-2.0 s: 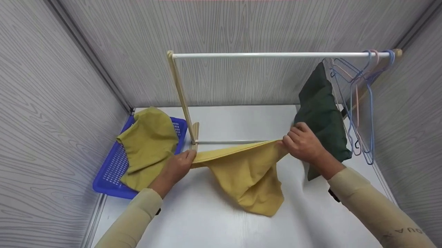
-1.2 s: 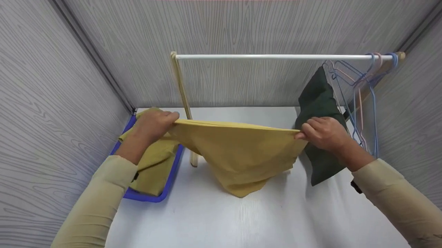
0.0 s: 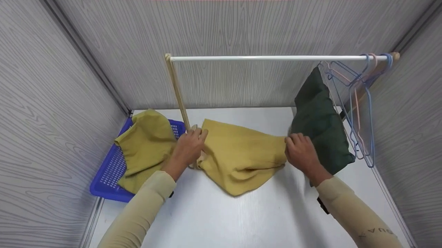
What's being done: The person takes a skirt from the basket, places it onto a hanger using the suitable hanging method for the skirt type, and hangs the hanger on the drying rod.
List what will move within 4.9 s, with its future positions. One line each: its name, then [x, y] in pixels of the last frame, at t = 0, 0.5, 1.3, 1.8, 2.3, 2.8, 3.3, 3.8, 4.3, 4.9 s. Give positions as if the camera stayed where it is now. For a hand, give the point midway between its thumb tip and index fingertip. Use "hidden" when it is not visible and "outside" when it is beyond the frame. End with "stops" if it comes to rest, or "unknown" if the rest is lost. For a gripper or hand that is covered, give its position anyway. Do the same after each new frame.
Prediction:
mustard yellow skirt: [240, 154] [239, 155] [239, 152] [241, 151] [242, 176] [241, 171] [240, 163] stops
left hand: [198, 132] [205, 166] [228, 172] [210, 162] [211, 188] [219, 181] [220, 179] [216, 179] stops
right hand: [285, 139] [270, 172] [256, 165] [262, 165] [267, 184] [264, 173] [262, 172] [262, 173] [290, 133] [349, 108]

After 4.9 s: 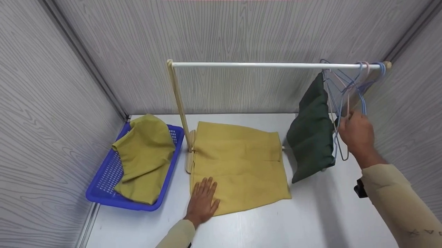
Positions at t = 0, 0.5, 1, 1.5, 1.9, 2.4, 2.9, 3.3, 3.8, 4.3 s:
pink hanger: [348, 105] [349, 104] [340, 116] [299, 137] [272, 154] [253, 172] [238, 169] [262, 158] [284, 156] [292, 157]
left hand: [215, 188] [215, 187] [215, 187] [215, 187] [215, 187] [215, 187] [215, 187] [215, 187] [219, 185] [268, 190]
right hand: [345, 114] [344, 108] [329, 117] [288, 136] [262, 156] [241, 176] [239, 172] [261, 158] [285, 156] [293, 157]

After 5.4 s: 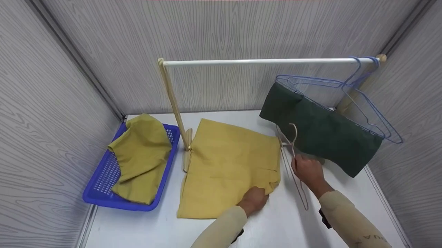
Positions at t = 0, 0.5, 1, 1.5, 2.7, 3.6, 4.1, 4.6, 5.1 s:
mustard yellow skirt: [231, 168] [224, 166] [220, 165] [224, 166] [226, 168] [230, 169] stops
pink hanger: [292, 158] [290, 155] [290, 155] [279, 161] [265, 164] [258, 169] [256, 170] stops
left hand: [261, 195] [244, 179] [235, 173] [249, 181] [267, 189] [247, 158] [253, 157] stops
right hand: [293, 158] [291, 155] [291, 155] [278, 161] [263, 160] [253, 171] [258, 173] [268, 172] [268, 173]

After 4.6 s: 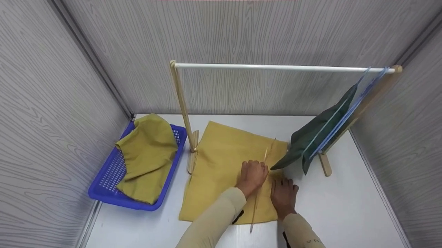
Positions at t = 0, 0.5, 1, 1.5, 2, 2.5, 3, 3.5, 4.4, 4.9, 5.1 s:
mustard yellow skirt: [233, 174] [233, 174] [233, 174] [233, 174] [233, 174] [233, 174] [233, 174] [239, 173] [244, 161] [243, 153] [250, 142]
pink hanger: [261, 177] [258, 177] [249, 172] [244, 169] [237, 167] [231, 167] [230, 168] [234, 166] [237, 155] [251, 144] [260, 133]
left hand: [261, 165] [259, 165] [250, 159] [243, 157] [237, 155] [231, 154] [230, 155] [234, 154] [235, 140] [217, 143] [201, 147]
right hand: [273, 179] [273, 180] [272, 179] [272, 180] [274, 180] [273, 180] [272, 180] [264, 179] [232, 171] [249, 157] [256, 148]

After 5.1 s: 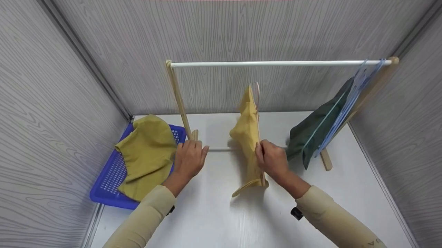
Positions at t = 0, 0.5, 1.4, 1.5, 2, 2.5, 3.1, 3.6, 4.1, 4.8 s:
mustard yellow skirt: [249, 139] [258, 125] [296, 126] [299, 126] [305, 127] stops
pink hanger: [259, 130] [276, 108] [315, 107] [319, 107] [333, 104] [338, 103] stops
olive yellow skirt: [146, 158] [146, 158] [146, 158] [146, 158] [146, 158] [146, 158] [146, 158] [147, 158] [145, 159] [164, 156]
left hand: [200, 146] [169, 169] [168, 182] [167, 183] [163, 181] [131, 175] [131, 177] [125, 163] [135, 150] [187, 149]
right hand: [256, 144] [273, 125] [308, 120] [312, 120] [336, 123] [341, 122] [343, 125] [344, 124] [323, 129] [270, 139]

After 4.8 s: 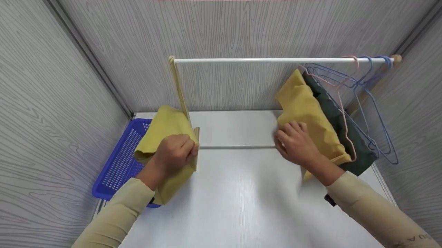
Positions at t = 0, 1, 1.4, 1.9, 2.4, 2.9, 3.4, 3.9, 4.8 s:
olive yellow skirt: [168, 150] [204, 173] [226, 178] [225, 177] [225, 178] [223, 179] [231, 171] [236, 165] [234, 162]
left hand: [190, 144] [227, 175] [221, 175] [227, 194] [242, 211] [239, 195] [218, 173] [217, 160] [224, 138]
right hand: [272, 135] [240, 160] [270, 170] [249, 187] [238, 187] [251, 162] [284, 143] [275, 149] [248, 146]

